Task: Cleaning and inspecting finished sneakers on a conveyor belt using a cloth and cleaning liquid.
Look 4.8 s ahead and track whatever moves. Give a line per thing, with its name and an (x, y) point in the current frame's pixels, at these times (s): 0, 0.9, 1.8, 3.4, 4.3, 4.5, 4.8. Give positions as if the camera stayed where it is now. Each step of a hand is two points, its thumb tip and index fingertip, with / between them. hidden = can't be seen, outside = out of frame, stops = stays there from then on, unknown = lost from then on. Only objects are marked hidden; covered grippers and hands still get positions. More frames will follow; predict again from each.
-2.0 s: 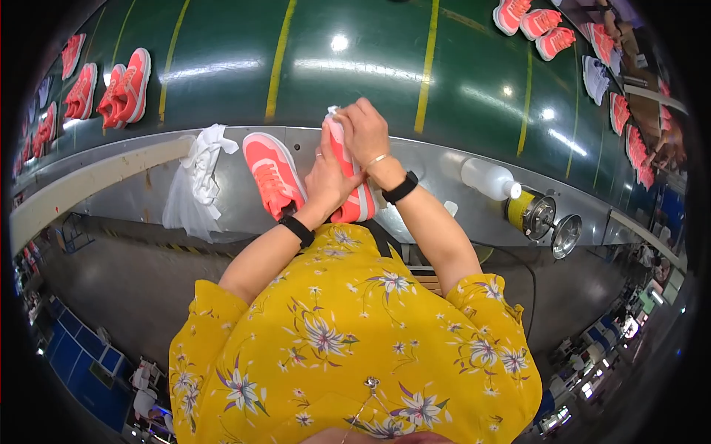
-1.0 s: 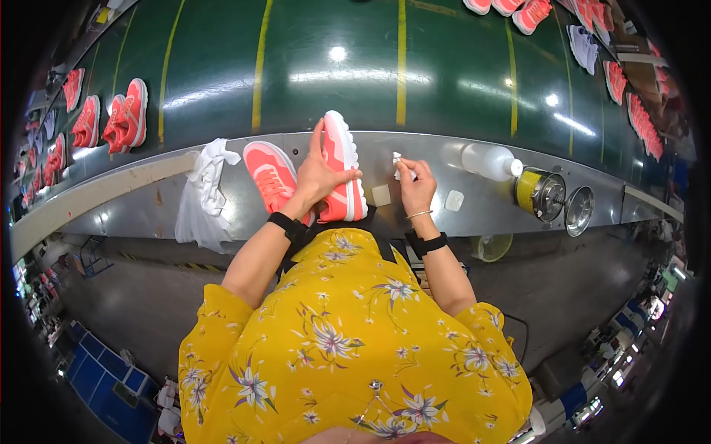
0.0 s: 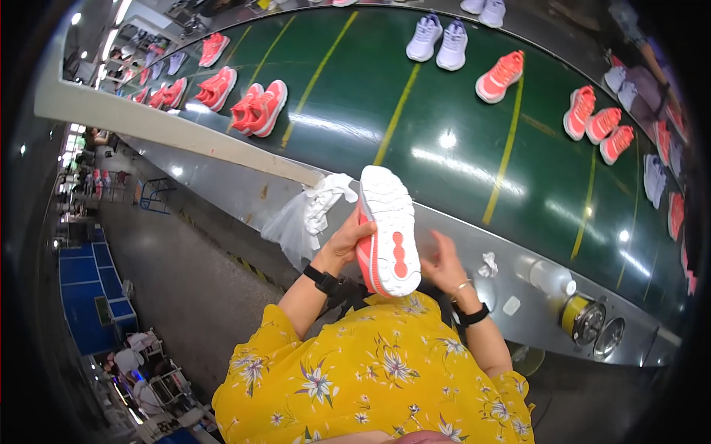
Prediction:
coral sneaker with white sole: (387, 231) (398, 138) (396, 117) stops
coral sneaker with white sole: (408, 200) (450, 149) (434, 129) stops
coral sneaker with white sole: (579, 112) (579, 112) (573, 109) (461, 175) (425, 240) stops
coral sneaker with white sole: (500, 77) (500, 77) (500, 77) (459, 232) (450, 257) (451, 256) (461, 256)
left hand: (375, 224)/(383, 192) (406, 135)/(385, 100) (395, 202)/(395, 196) (397, 192)/(397, 187) (425, 243)/(414, 218) (416, 264)/(411, 231) (413, 262)/(411, 229)
right hand: (419, 262)/(433, 231) (462, 177)/(469, 151) (578, 100)/(585, 89) (468, 222)/(463, 220) (446, 282)/(462, 264) (446, 282)/(465, 256) (465, 273)/(470, 254)

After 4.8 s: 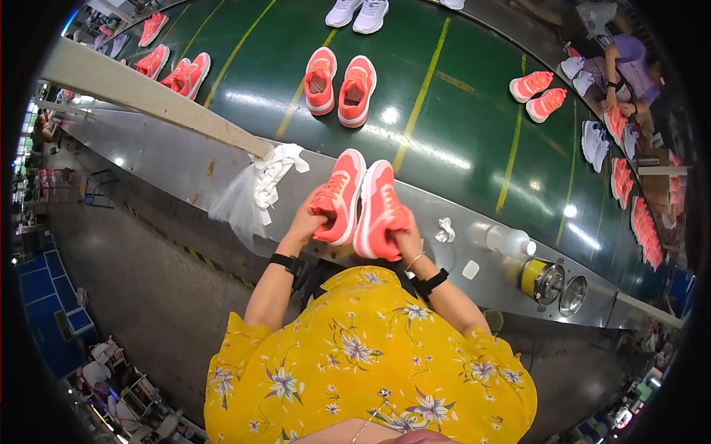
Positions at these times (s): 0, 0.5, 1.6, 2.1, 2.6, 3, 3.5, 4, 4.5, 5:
coral sneaker with white sole: (339, 198) (349, 210) (321, 222) (298, 241) (308, 234) (317, 211) (347, 203) (362, 201) (368, 201) (385, 206)
coral sneaker with white sole: (380, 211) (400, 207) (408, 189) (416, 185) (415, 192) (409, 188) (413, 187) (411, 187) (412, 189) (380, 235)
left hand: (330, 220)/(326, 187) (333, 226)/(341, 208) (341, 214)/(351, 203) (329, 209)/(325, 169) (340, 210)/(322, 175) (334, 213)/(313, 185) (335, 221)/(329, 194) (349, 219)/(346, 194) (354, 219)/(348, 203) (358, 225)/(356, 207)
right hand: (386, 228)/(390, 210) (408, 218)/(394, 210) (429, 199)/(408, 188) (439, 196)/(421, 185) (424, 207)/(432, 174) (413, 213)/(427, 183) (417, 214)/(428, 191) (410, 220)/(425, 192) (410, 221)/(425, 194) (383, 223)/(389, 197)

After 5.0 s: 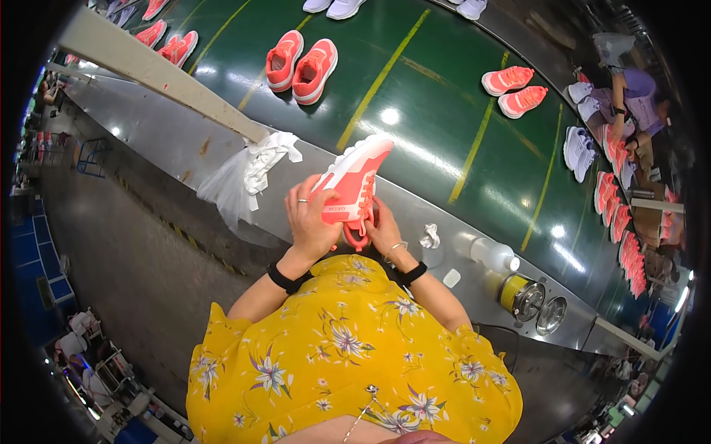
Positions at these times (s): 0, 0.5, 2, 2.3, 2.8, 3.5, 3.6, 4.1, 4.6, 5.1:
coral sneaker with white sole: (352, 183) (384, 194) (388, 205) (387, 207) (387, 210) stops
coral sneaker with white sole: (358, 231) (317, 176) stops
small white cloth: (430, 236) (430, 236) (389, 184) (388, 184) (394, 176) (396, 219) (397, 202) (394, 194) (402, 188) (398, 188)
left hand: (334, 214)/(334, 194) (363, 221)/(371, 194) (387, 235)/(379, 193) (385, 237)/(377, 196) (390, 239)/(381, 195) stops
right hand: (363, 220)/(373, 196) (375, 224)/(376, 213) (390, 191)/(391, 188) (386, 196)/(386, 193) (392, 187)/(394, 183) (398, 222)/(398, 220) (395, 209)/(397, 203) (389, 201)/(401, 185) (396, 194)/(398, 189) (401, 193)/(401, 189)

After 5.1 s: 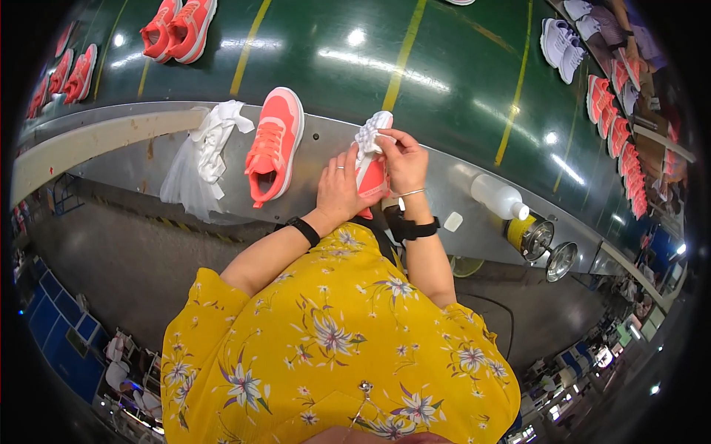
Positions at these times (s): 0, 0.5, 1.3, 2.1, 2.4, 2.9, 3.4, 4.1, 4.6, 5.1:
small white cloth: (373, 140) (372, 144) (364, 142) (379, 123) (379, 119) (379, 114) (383, 121) (383, 115) (384, 113) (391, 173)
right hand: (379, 140)/(377, 135) (369, 150)/(382, 133) (369, 146)/(371, 143) (381, 131)/(384, 127) (372, 150)/(375, 147) (383, 113)/(387, 111) (378, 131)/(381, 131) (382, 121)/(384, 122) (381, 118)/(383, 116) (391, 176)/(396, 170)

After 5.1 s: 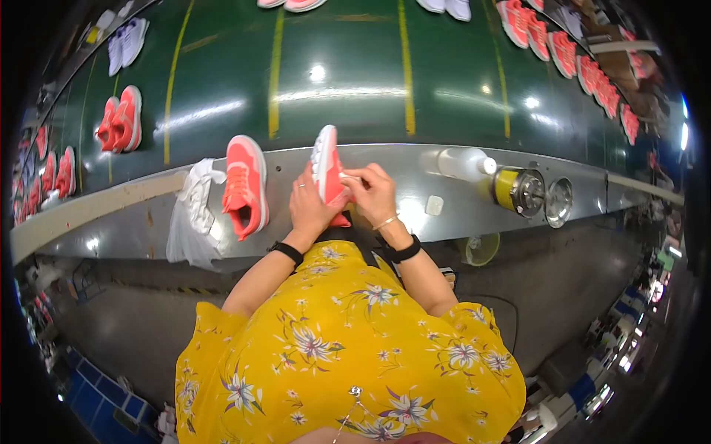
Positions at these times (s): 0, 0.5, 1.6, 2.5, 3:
small white cloth: (345, 176) (489, 159) (494, 159) (504, 168) (478, 165)
translucent white plastic bottle: (465, 164) (465, 164) (463, 153) (460, 142) (461, 164)
right hand: (346, 179)/(349, 172) (491, 160)/(495, 157) (484, 148)/(496, 150) (501, 157)/(504, 160) (467, 162)/(484, 159)

